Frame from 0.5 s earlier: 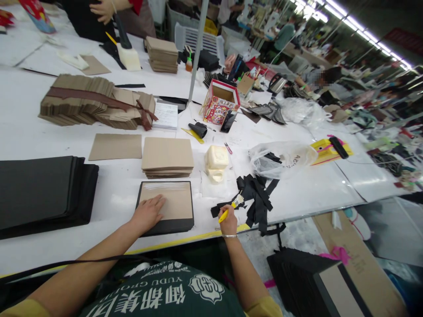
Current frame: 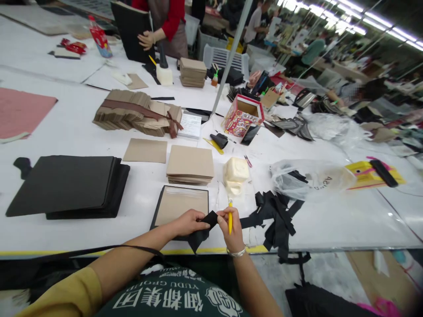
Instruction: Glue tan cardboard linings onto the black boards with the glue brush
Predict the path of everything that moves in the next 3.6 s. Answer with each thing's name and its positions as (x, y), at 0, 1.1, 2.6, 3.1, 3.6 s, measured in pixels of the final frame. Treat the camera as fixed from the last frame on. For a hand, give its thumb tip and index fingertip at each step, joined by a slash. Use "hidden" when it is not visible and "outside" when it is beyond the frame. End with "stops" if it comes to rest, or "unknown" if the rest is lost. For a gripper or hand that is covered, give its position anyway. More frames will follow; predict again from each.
yellow glue brush: (230, 217) (211, 193) hidden hidden (214, 210)
black board: (63, 183) (63, 183) (80, 179) (65, 181) (178, 207)
black fabric strip: (204, 229) (185, 190) (172, 189) (172, 189) hidden
left hand: (211, 227)/(208, 230) (168, 190)/(165, 196) (65, 177)/(38, 165) outside (156, 217)/(159, 215)
right hand: (217, 218)/(224, 213) (204, 191)/(208, 191) unknown

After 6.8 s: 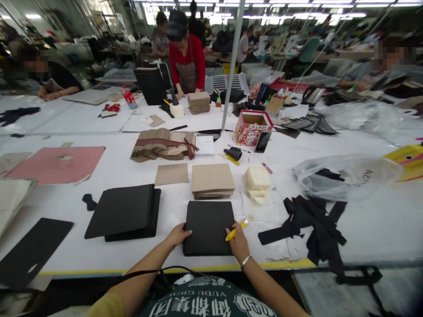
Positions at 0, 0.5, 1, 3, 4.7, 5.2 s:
yellow glue brush: (235, 231) (237, 242) (217, 252) (271, 203) (238, 189) (239, 186)
left hand: (195, 228)/(195, 224) (188, 285)/(195, 282) (173, 283)/(182, 276) (172, 237)/(168, 235) (201, 219)/(205, 211) (178, 224)/(180, 222)
right hand: (228, 228)/(232, 224) (227, 247)/(227, 239) (210, 264)/(210, 261) (268, 204)/(265, 202) (233, 186)/(232, 188) (238, 182)/(236, 182)

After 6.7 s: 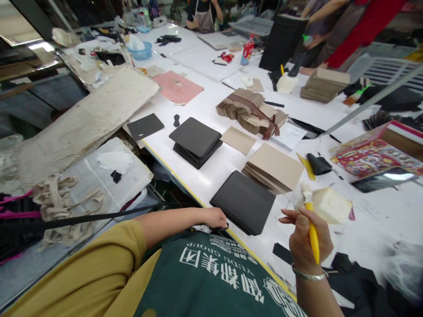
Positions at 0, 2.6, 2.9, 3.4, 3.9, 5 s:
yellow glue brush: (311, 225) hidden (363, 278) (296, 232) (262, 228) (270, 227)
left hand: (225, 228)/(221, 230) (219, 196)/(224, 192) (221, 195)/(222, 195) (218, 211)/(232, 193) (220, 205)/(231, 189) (231, 173)/(226, 173)

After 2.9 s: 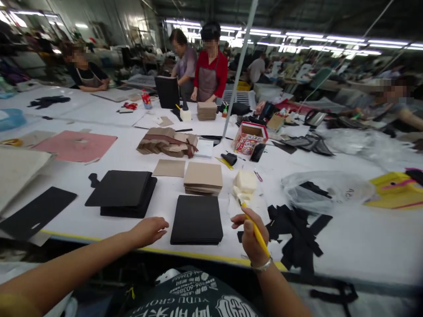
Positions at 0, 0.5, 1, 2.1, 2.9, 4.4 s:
yellow glue brush: (253, 225) (232, 217) (218, 230) (220, 225) (197, 166) (233, 185)
left hand: (166, 232)/(169, 230) (179, 246)/(182, 219) (178, 238)/(180, 216) (170, 202)/(168, 205) (204, 195)/(205, 183) (206, 183)/(205, 179)
right hand: (247, 221)/(243, 209) (227, 215)/(227, 209) (214, 228)/(216, 225) (214, 223)/(216, 218) (194, 164)/(195, 168) (230, 184)/(228, 182)

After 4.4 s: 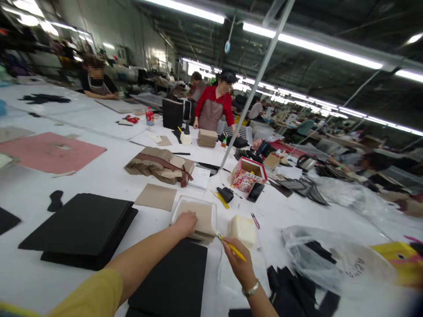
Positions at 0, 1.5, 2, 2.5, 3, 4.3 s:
yellow glue brush: (231, 247) hidden (215, 285) (211, 276) (210, 270) (209, 267)
tan cardboard lining: (196, 216) (180, 265) (175, 278) (175, 272) (176, 267) (176, 267)
left hand: (195, 230)/(196, 223) (149, 266)/(155, 258) (149, 265)/(147, 271) (148, 262)/(146, 268) (150, 256)/(150, 261) (153, 257)/(150, 262)

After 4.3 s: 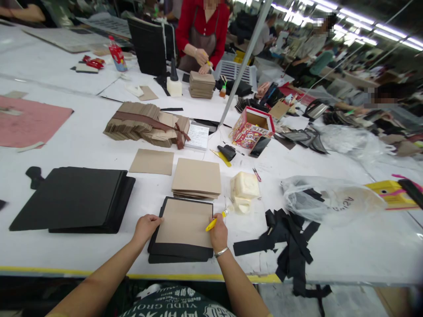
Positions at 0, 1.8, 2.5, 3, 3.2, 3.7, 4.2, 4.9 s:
yellow glue brush: (216, 220) hidden (230, 217) (246, 253) (248, 255) (240, 254) (220, 219) (215, 209)
black fabric strip: (251, 246) (251, 246) (251, 246) (242, 246) (242, 246) (214, 251) (190, 213) (190, 206)
left hand: (162, 218)/(160, 222) (182, 239)/(184, 220) (182, 238)/(184, 222) (190, 240)/(187, 223) (189, 241)/(186, 223) (210, 276)/(215, 249) (171, 212)/(167, 219) (170, 203)/(166, 211)

